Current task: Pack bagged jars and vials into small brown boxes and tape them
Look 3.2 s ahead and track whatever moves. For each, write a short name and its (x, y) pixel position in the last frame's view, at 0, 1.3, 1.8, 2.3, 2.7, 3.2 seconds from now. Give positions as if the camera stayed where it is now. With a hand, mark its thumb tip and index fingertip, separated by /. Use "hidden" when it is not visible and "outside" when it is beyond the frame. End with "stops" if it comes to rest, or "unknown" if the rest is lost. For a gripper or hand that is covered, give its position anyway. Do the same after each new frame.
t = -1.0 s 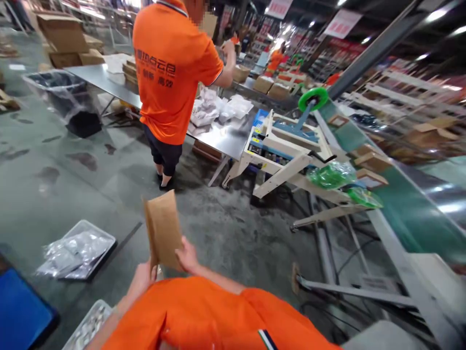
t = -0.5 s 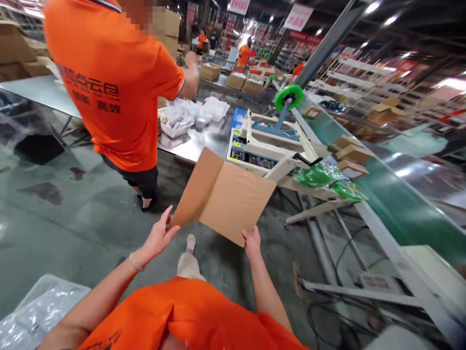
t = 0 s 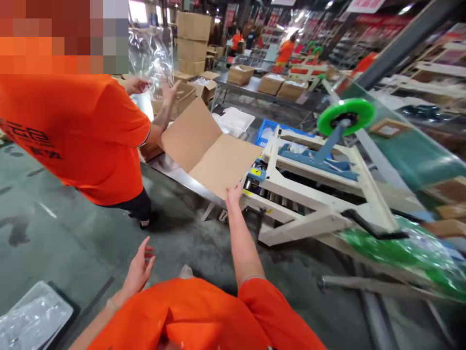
small brown box with label: hidden (146, 126) (146, 126) (141, 128) (188, 130) (204, 159)
left hand: (153, 255)/(151, 238) (135, 203)/(126, 204) (143, 165)/(137, 165) (139, 148)/(133, 145) (168, 139)/(164, 134) unknown

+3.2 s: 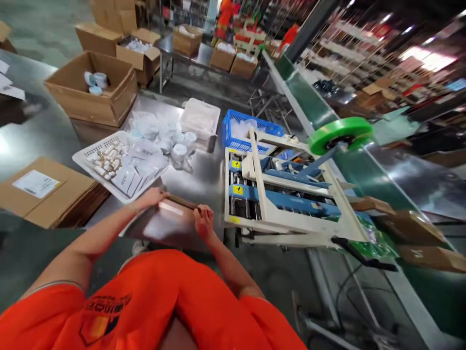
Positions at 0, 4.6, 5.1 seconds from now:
right hand: (195, 215)/(190, 213) (111, 169)/(109, 171) unknown

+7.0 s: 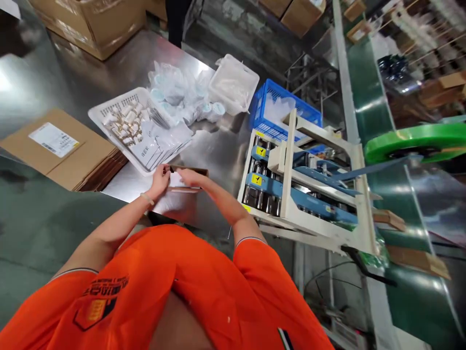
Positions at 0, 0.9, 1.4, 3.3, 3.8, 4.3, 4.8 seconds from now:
small brown box with label: (186, 179) (187, 179) (203, 170) hidden hidden hidden hidden
flat white sachet: (177, 180) (187, 175) hidden hidden hidden hidden hidden
bunch of bagged jars with blue lids: (183, 97) (183, 97) (183, 97) (179, 113) (192, 138) (197, 148) (195, 141)
left hand: (171, 172)/(169, 171) (178, 180)/(174, 172) (204, 178)/(195, 161) unknown
right hand: (183, 181)/(179, 178) (187, 173)/(193, 159) (209, 185)/(218, 174) (211, 106)/(213, 105) (214, 139)/(217, 127) (210, 149)/(218, 143) (114, 150)/(112, 152)

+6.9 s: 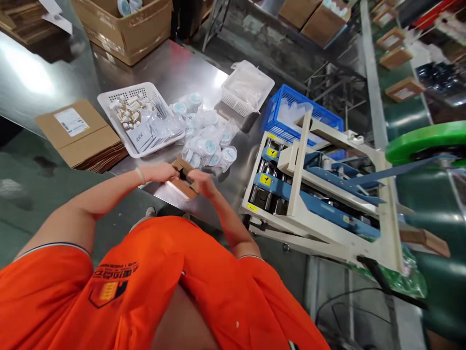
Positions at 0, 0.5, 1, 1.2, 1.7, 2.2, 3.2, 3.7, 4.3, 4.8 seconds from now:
small brown box with label: (184, 178) (181, 171) (176, 172) (176, 173) (176, 173) (177, 175) (182, 173) stops
single bagged jar with blue lid: hidden hidden hidden hidden hidden (199, 164) (186, 154) hidden hidden hidden
left hand: (175, 178)/(172, 180) (175, 167)/(153, 152) (173, 185)/(173, 162) (170, 184)/(172, 161) (172, 185)/(171, 161) (173, 186)/(171, 161) (184, 186)/(183, 181) (186, 190)/(187, 187) (184, 186)/(181, 183) (183, 187)/(180, 183)
right hand: (189, 174)/(187, 177) (181, 178)/(192, 165) (198, 148)/(187, 137) (203, 151)/(189, 143) (208, 143)/(203, 144) (206, 160)/(202, 147) (172, 153)/(174, 155) (142, 113)/(141, 114) (187, 168)/(184, 170) (183, 121)/(183, 118)

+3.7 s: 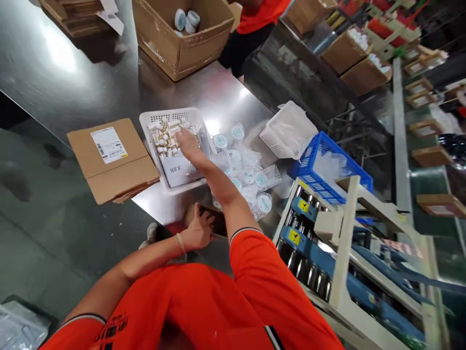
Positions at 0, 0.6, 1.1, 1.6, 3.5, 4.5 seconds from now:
small brown box with label: (212, 220) (210, 220) (212, 220) (212, 219) (207, 216) (273, 228)
flat white sachet: hidden (211, 168) (210, 163) (221, 165) (206, 212) hidden
left hand: (212, 239)/(212, 233) (211, 235)/(207, 227) (210, 234)/(205, 227) (208, 233)/(205, 227) (205, 213)/(194, 210) (266, 236)/(266, 214)
right hand: (183, 143)/(180, 142) (220, 217)/(215, 218) (223, 159)/(223, 154) (236, 158)/(237, 162) (217, 206)/(221, 203) unknown

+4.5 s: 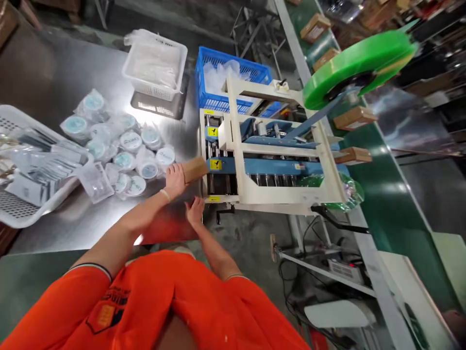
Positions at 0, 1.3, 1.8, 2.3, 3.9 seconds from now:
small brown box with label: hidden outside (12, 237) (105, 229) (103, 227)
left hand: (189, 182)/(178, 163) outside (21, 261)/(4, 259) (98, 211)/(93, 227) (115, 234)/(93, 211)

